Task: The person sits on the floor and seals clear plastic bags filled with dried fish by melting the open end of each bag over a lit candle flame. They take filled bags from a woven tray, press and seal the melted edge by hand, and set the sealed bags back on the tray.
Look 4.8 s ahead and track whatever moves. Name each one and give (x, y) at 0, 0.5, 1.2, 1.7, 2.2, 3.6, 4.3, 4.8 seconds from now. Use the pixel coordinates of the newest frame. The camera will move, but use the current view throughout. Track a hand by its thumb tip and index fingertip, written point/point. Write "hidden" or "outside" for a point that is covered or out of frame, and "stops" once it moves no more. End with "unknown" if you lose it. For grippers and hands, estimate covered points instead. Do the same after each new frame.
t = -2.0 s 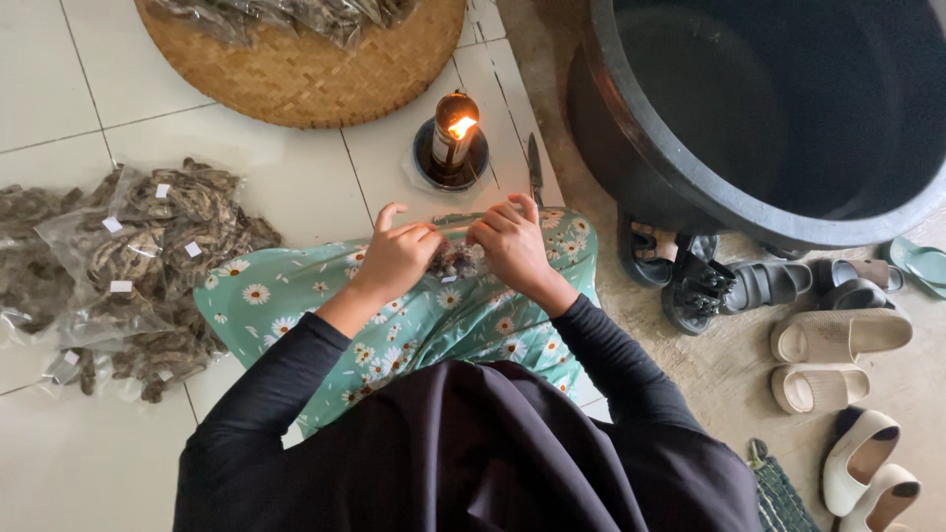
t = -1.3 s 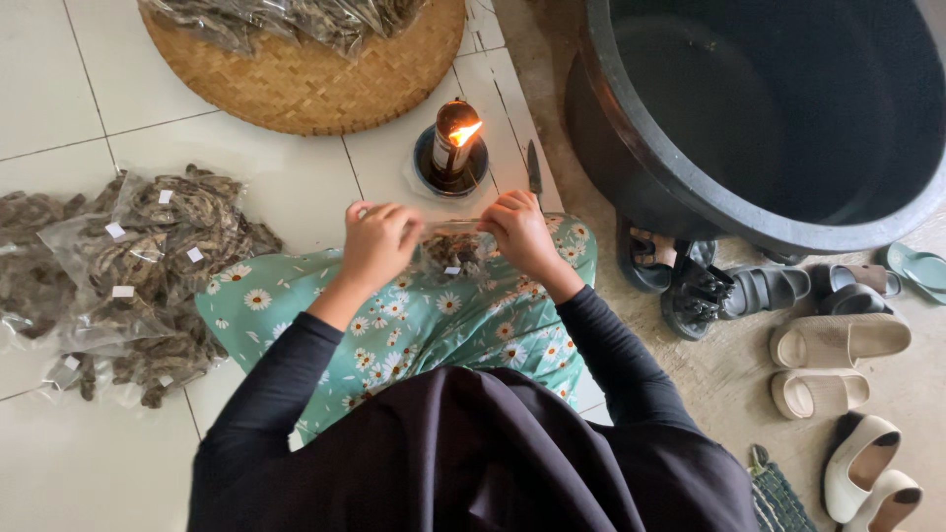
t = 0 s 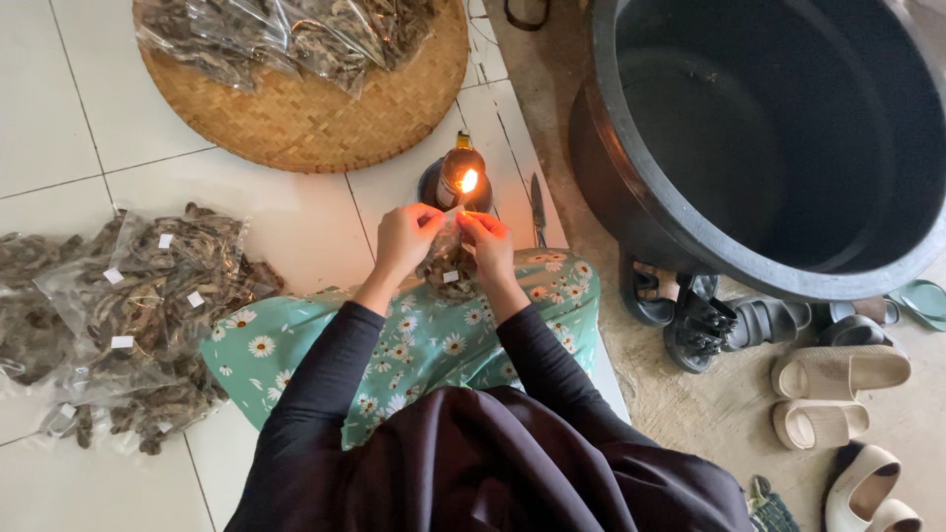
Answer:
clear bag of dried fish: (448, 257) (447, 253) (450, 246) (451, 242) stops
left hand: (442, 215)/(439, 218) (442, 208)/(438, 215) (445, 201)/(439, 209) (445, 197)/(442, 207) (443, 196)/(441, 201) (445, 193)/(442, 197) (432, 199)/(431, 203) (428, 200)/(428, 209)
right hand: (466, 217)/(460, 216) (464, 207)/(459, 209) (466, 199)/(460, 201) (468, 193)/(461, 196) (470, 191)/(463, 195) (483, 182)/(479, 184) (476, 186)/(472, 187) (472, 185)/(467, 187)

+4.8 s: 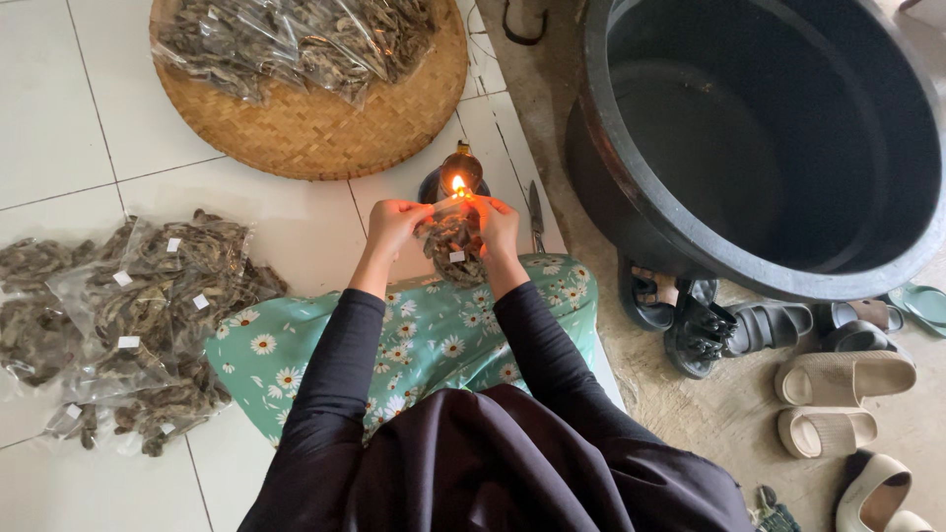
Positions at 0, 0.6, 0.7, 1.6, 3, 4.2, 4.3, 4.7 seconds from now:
clear bag of dried fish: (454, 242) (461, 237) (461, 237) (461, 237) (478, 231) stops
left hand: (429, 207)/(429, 216) (434, 206)/(436, 211) (435, 204)/(438, 210) (430, 208)/(434, 215) (448, 195)/(454, 197) (437, 201)/(438, 197) (435, 200)/(437, 197) (444, 195)/(445, 196)
right hand: (472, 193)/(467, 195) (483, 187)/(480, 191) (485, 186)/(482, 190) (485, 187)/(482, 190) (503, 174)/(500, 179) (496, 177)/(494, 180) (494, 176)/(492, 180) (503, 174)/(500, 178)

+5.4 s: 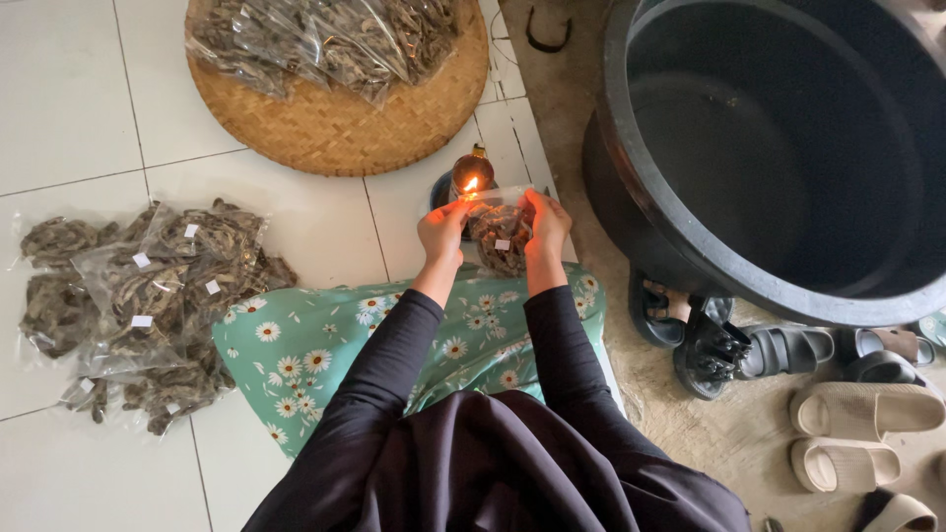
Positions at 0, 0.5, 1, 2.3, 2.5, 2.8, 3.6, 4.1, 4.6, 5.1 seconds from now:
clear bag of dried fish: (500, 231) (503, 234) (506, 233) (498, 231) (492, 232) (486, 235) (467, 241) (483, 232) (497, 229) (502, 231)
left hand: (467, 195)/(467, 195) (469, 197)/(470, 198) (473, 196)/(475, 197) (458, 199)/(460, 199) (452, 202)/(454, 199) (443, 202)/(446, 202) (421, 215)/(422, 214) (443, 198)/(445, 199) (461, 191)/(464, 190) (465, 195)/(466, 194)
right hand: (532, 179)/(528, 183) (536, 180)/(533, 184) (541, 182)/(538, 185) (528, 180)/(525, 184) (523, 180)/(519, 186) (513, 181)/(510, 186) (491, 186)/(483, 188) (513, 179)/(509, 186) (529, 179)/(525, 186) (534, 180)/(531, 186)

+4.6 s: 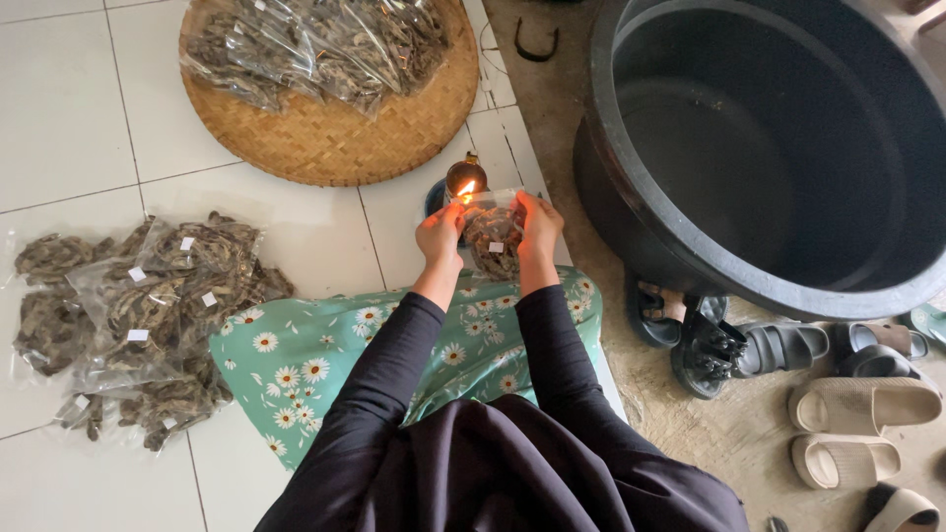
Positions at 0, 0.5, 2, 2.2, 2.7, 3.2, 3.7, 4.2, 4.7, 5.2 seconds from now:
clear bag of dried fish: (492, 235) (497, 236) (372, 268) (369, 269) (374, 279) (353, 301) (174, 305) (112, 298) (114, 296) (125, 274)
small knife: (540, 231) (540, 231) (540, 231) (540, 231) (540, 231) (540, 231) (555, 224) (546, 225) (596, 248) (592, 245)
left hand: (456, 199)/(459, 197) (459, 202)/(461, 201) (332, 256)/(328, 251) (334, 262)/(330, 258) (367, 266)/(361, 263) (361, 279)/(356, 276) (98, 344)/(114, 338) (46, 352)/(50, 316) (112, 268)/(56, 293) (381, 185)/(384, 177)
right hand: (522, 185)/(519, 192) (527, 185)/(524, 191) (419, 246)/(421, 224) (414, 273)/(433, 203) (382, 271)/(374, 240) (365, 289)/(350, 260) (552, 259)/(556, 253) (566, 246)/(570, 238) (592, 254)/(602, 256) (596, 246)/(607, 253)

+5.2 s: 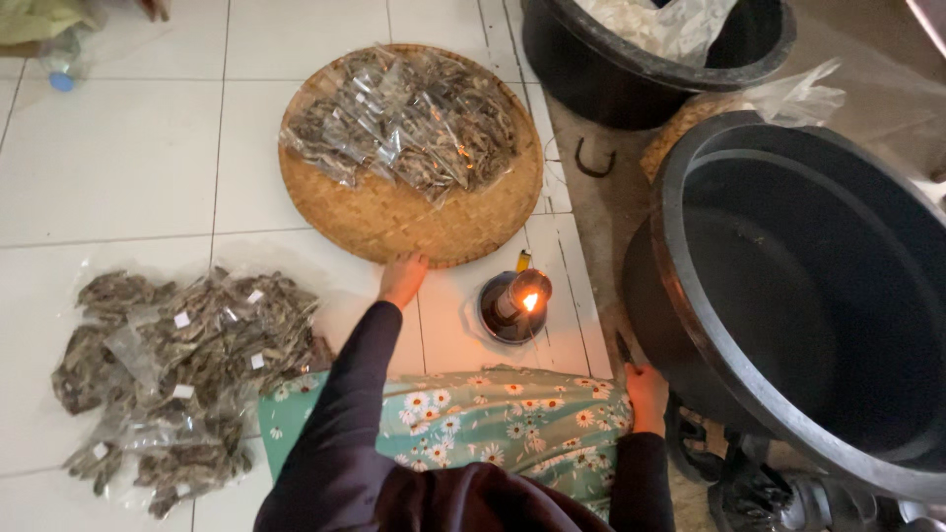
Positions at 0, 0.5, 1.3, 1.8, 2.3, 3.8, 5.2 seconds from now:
clear bag of dried fish: hidden hidden (439, 200) (429, 196) (412, 228) (503, 396) (504, 410)
round woven tray: (411, 157) (405, 164) (351, 191) stops
left hand: (424, 261)/(429, 253) (408, 259)/(415, 248) (425, 173)/(408, 167) (437, 169)/(423, 166) (386, 215)/(386, 213) (477, 376)/(483, 375) (471, 387)/(477, 389)
right hand: (626, 352)/(635, 360) (628, 350)/(639, 355) (617, 355)/(627, 360) (613, 359)/(622, 362) (648, 348)/(649, 349) (549, 378)/(537, 380) (536, 399)/(536, 394)

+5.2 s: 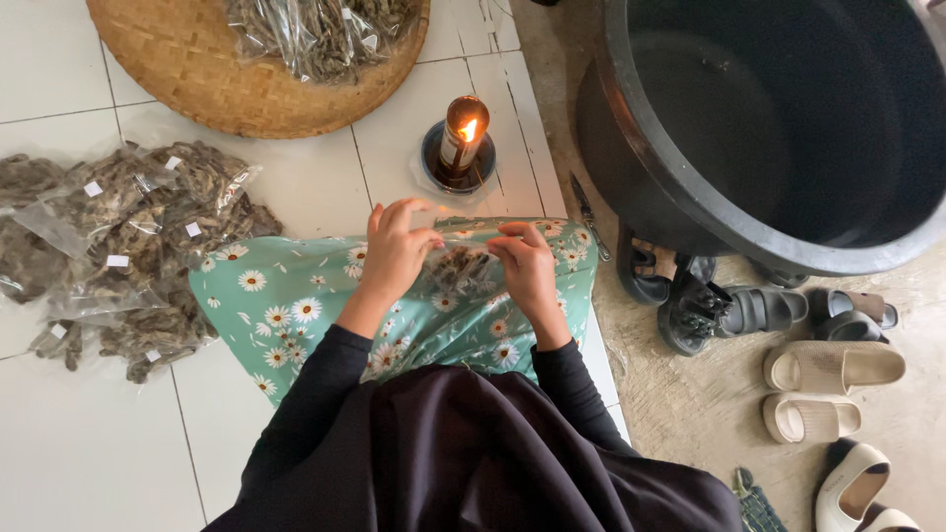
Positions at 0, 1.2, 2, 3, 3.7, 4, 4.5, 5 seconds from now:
left hand: (430, 243)/(437, 244) (463, 257)/(462, 258) (454, 256)/(462, 253) (435, 256)/(437, 258) (455, 258)/(453, 260) (449, 256)/(452, 258) (448, 258)/(445, 246) (455, 233)/(448, 237)
right hand: (494, 246)/(494, 241) (478, 255)/(476, 253) (485, 258)/(490, 257) (493, 256)/(487, 257) (479, 252)/(480, 253) (489, 254)/(493, 255) (496, 245)/(495, 246) (473, 234)/(466, 232)

